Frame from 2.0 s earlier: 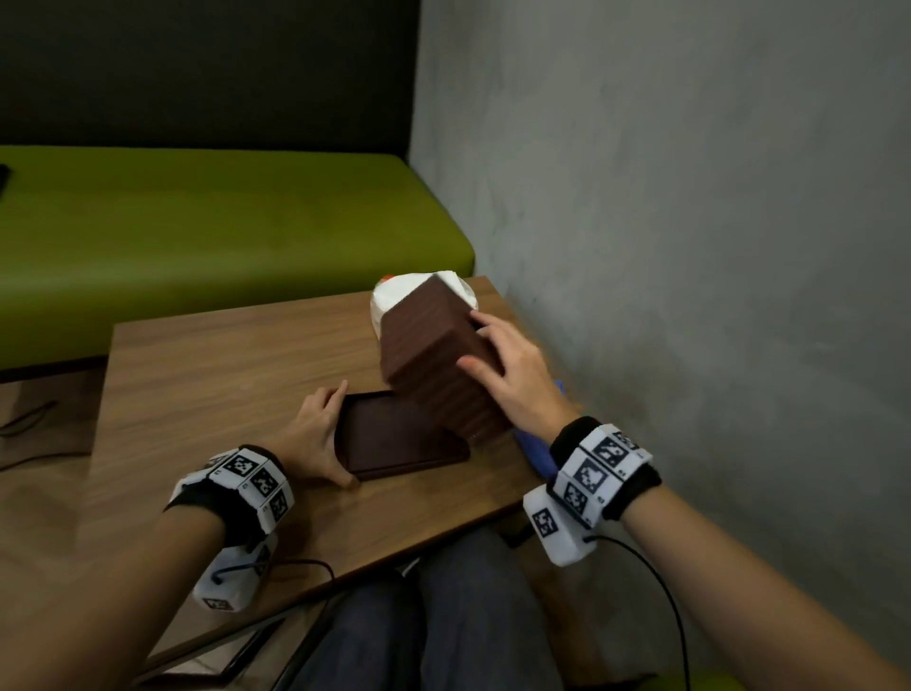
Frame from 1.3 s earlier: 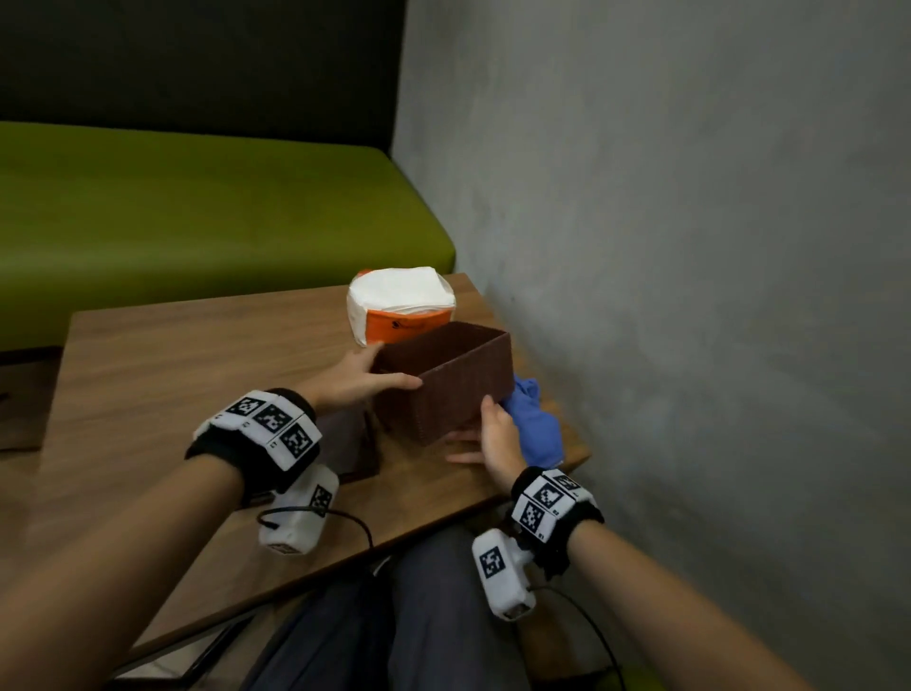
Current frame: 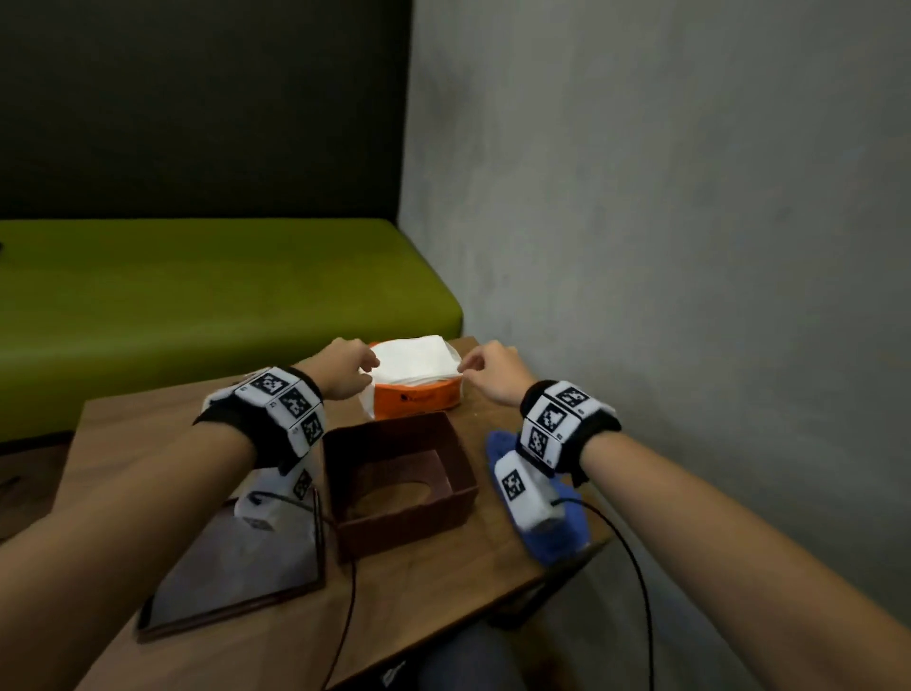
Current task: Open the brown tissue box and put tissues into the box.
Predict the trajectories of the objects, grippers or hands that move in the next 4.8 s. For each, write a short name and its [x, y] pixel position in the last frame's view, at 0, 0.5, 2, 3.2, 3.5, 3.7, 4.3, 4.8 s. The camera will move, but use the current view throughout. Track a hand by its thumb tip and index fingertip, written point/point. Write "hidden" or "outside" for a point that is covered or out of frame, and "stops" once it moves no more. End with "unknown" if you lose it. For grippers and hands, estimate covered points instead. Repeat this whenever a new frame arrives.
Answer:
stack of white tissues: [414, 359] [413, 359] [411, 355] [386, 429] [400, 426] [396, 455] [393, 475] [394, 478]
left hand: [368, 372]/[376, 360] [383, 371]/[370, 357] [385, 397]/[378, 361] [364, 415]/[344, 381] [367, 423]/[373, 391] [356, 442]/[373, 414] [362, 453]/[388, 435] [375, 497]/[398, 450]
right hand: [467, 370]/[459, 373] [426, 357]/[449, 365] [396, 362]/[431, 355] [427, 410]/[435, 390] [441, 398]/[450, 367] [428, 418]/[436, 394] [428, 436]/[411, 417] [408, 499]/[396, 463]

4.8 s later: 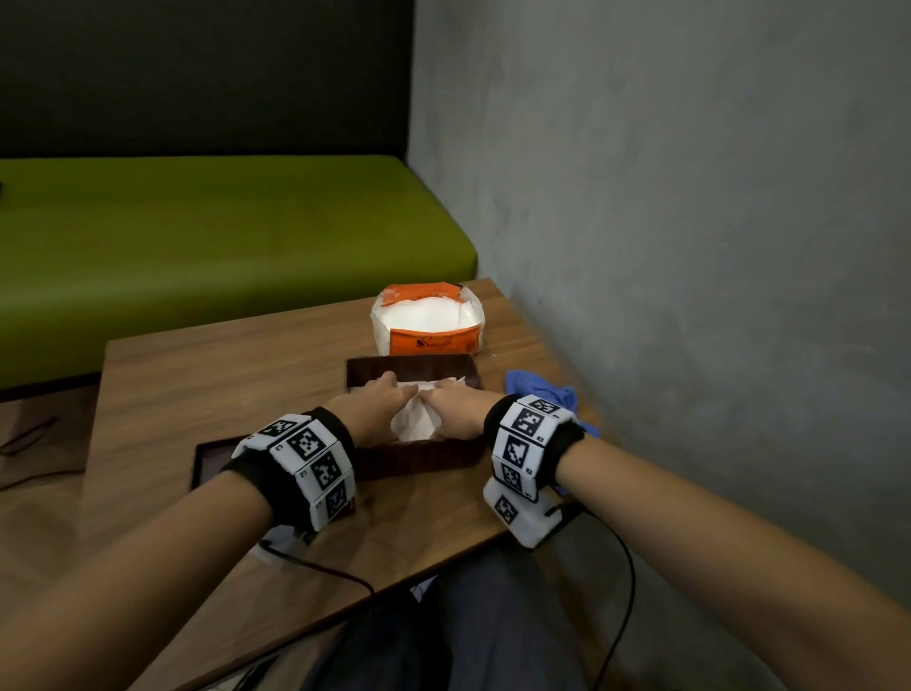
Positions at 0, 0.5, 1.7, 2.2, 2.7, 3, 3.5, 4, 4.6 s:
thick stack of white tissues: [427, 313] [427, 313] [427, 313] [422, 314] [417, 315] [419, 315] [424, 302] [432, 256] [433, 333]
left hand: [398, 431]/[418, 387] [389, 418]/[394, 385] [394, 334]/[375, 333] [394, 341]/[378, 336] [393, 345]/[379, 340] [383, 342]/[378, 338] [371, 327]/[366, 315] [369, 319]/[370, 315] [404, 320]/[412, 313]
right hand: [430, 432]/[417, 399] [452, 407]/[439, 393] [437, 328]/[459, 328] unknown

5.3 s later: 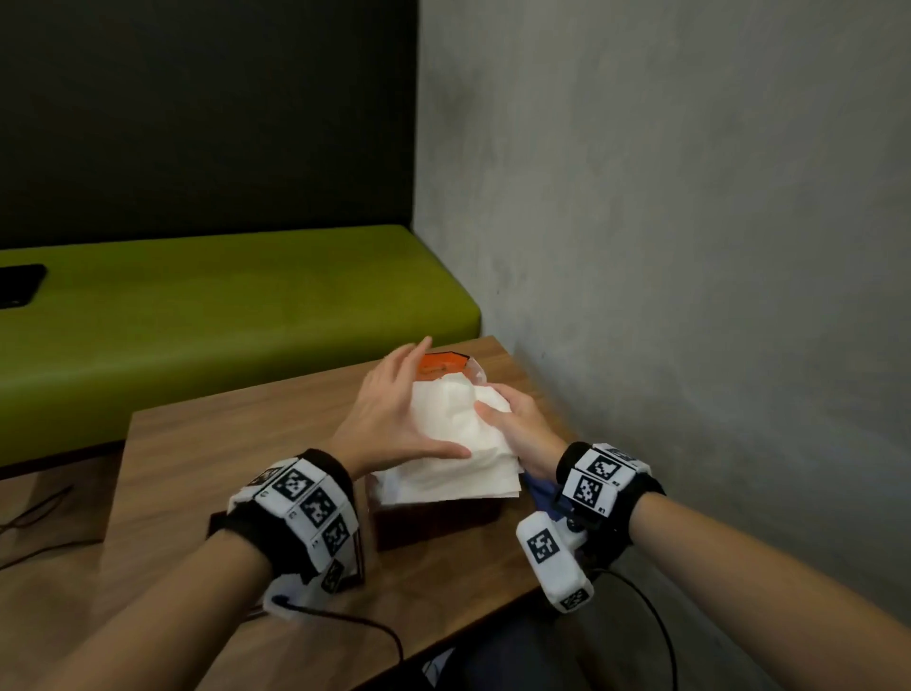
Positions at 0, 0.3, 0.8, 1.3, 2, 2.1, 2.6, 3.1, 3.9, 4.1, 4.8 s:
thick stack of white tissues: [451, 440] [457, 406] [459, 394] [449, 384] [428, 440] [430, 441] [425, 439] [425, 440] [430, 441] [436, 451] [438, 430]
left hand: [476, 459]/[434, 338] [417, 342]/[422, 359] [410, 368]/[438, 385] [360, 345]/[427, 356] [405, 422]/[400, 390] [415, 443]/[409, 397] [422, 461]/[412, 404] [430, 474]/[416, 406] [430, 470]/[416, 406] [431, 465]/[417, 406] [412, 430]/[413, 407]
right hand: [467, 399]/[469, 388] [480, 366]/[473, 346] [497, 366]/[498, 359] [474, 370]/[480, 353] [447, 455]/[473, 394] [453, 458]/[476, 407] [425, 449]/[437, 424] [428, 439]/[430, 434] [408, 439]/[413, 430] [420, 429]/[419, 427] [457, 428]/[472, 384]

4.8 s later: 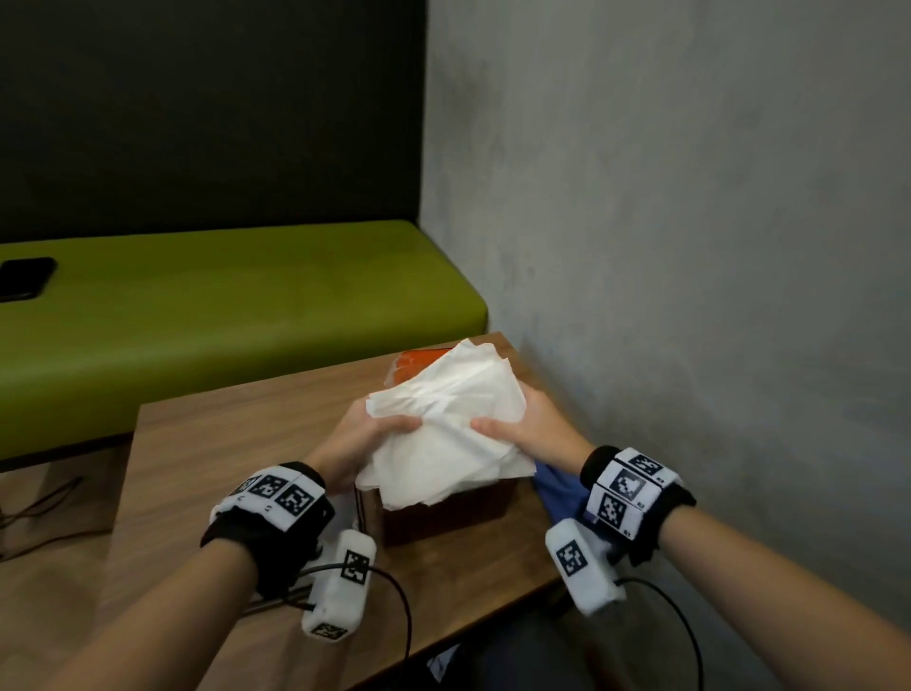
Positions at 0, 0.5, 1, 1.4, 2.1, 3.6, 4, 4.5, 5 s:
thick stack of white tissues: [446, 426] [446, 447] [443, 448] [445, 460] [435, 457] [445, 456] [431, 463] [449, 449] [428, 456]
left hand: [420, 425]/[421, 402] [409, 419]/[403, 402] [404, 422]/[413, 410] [410, 432]/[419, 422] [438, 499]/[442, 448] [416, 419]/[428, 404] [381, 437]/[391, 434] [361, 422]/[390, 408] [368, 438]/[374, 423]
right hand: [465, 424]/[480, 380] [485, 422]/[494, 405] [478, 431]/[487, 418] [487, 425]/[488, 428] [460, 468]/[448, 441] [476, 433]/[482, 407] [451, 460]/[446, 438] [386, 495]/[366, 468] [467, 427]/[488, 407]

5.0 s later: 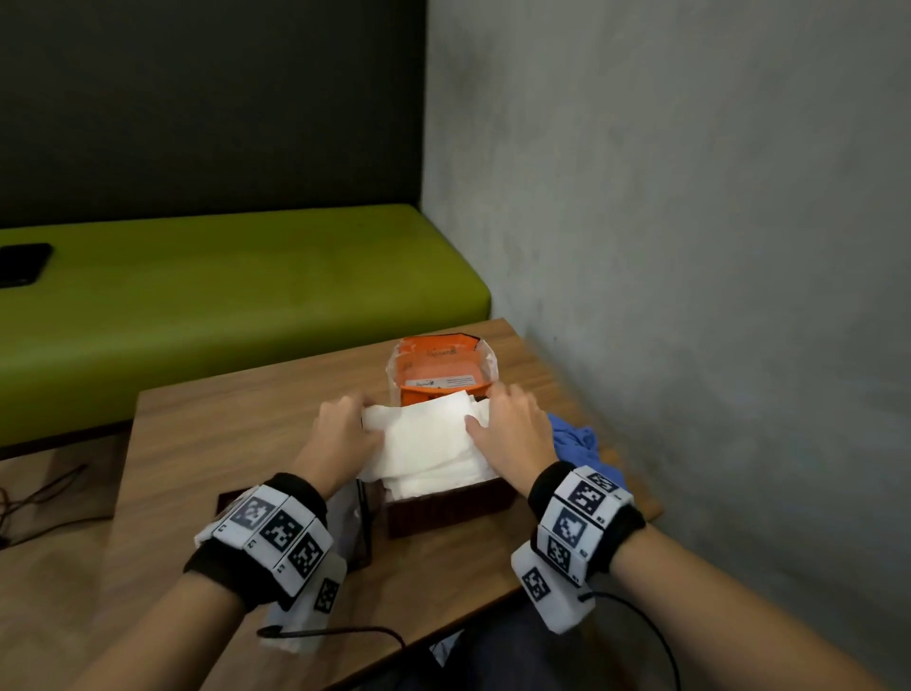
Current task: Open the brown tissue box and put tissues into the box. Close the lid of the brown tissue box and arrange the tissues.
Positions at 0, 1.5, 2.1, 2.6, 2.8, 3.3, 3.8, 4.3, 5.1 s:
flat dark brown lid: [292, 531] [292, 531] [292, 531] [292, 531] [292, 531] [292, 531] [292, 531] [292, 531] [352, 480]
thick stack of white tissues: [430, 443] [453, 443] [446, 442] [433, 443] [433, 443] [436, 438] [436, 438] [439, 441] [460, 473]
left hand: [369, 424]/[376, 410] [444, 463]/[453, 414] [450, 456]/[451, 409] [428, 454]/[425, 431] [428, 459]/[422, 441] [441, 466]/[434, 427] [441, 471]/[435, 423] [371, 422]/[399, 401] [331, 414]/[330, 418]
right hand: [470, 413]/[491, 393] [516, 391]/[507, 392] [502, 429]/[484, 432] [479, 453]/[464, 406] [464, 435]/[443, 410] [448, 447]/[448, 417] [441, 452]/[440, 413] [425, 480]/[417, 472] [418, 382]/[422, 423]

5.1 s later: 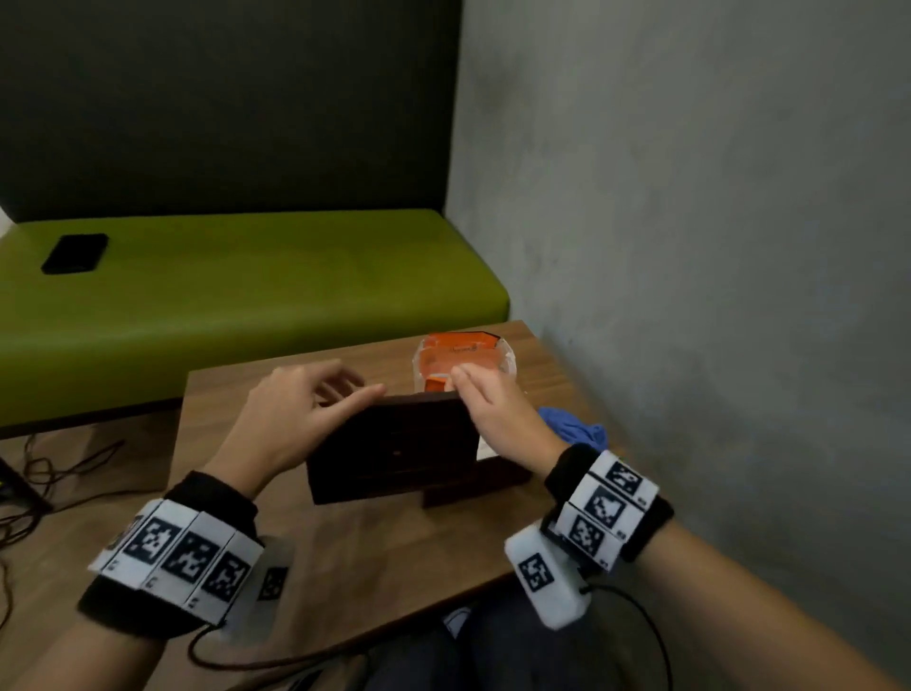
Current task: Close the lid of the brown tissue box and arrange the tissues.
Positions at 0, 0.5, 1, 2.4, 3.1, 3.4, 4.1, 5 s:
brown wooden tissue box: [477, 474] [477, 474] [477, 474] [477, 474] [477, 474] [466, 445] [459, 448] [473, 412]
flat dark brown lid: [393, 447] [481, 415] [472, 422] [454, 418] [450, 418] [449, 420] [450, 420] hidden
left hand: [380, 387]/[373, 394] [440, 382]/[420, 393] [430, 405]/[392, 381] [386, 395]/[381, 375] [390, 393]/[382, 378] [392, 385]/[402, 403] [403, 389]/[405, 386] [436, 449]/[423, 420]
right hand: [451, 367]/[454, 404] [502, 371]/[505, 355] [495, 371]/[507, 357] [491, 381]/[504, 386] [502, 383]/[499, 397] [497, 388]/[501, 393] [487, 389]/[502, 393] [491, 429]/[500, 408]

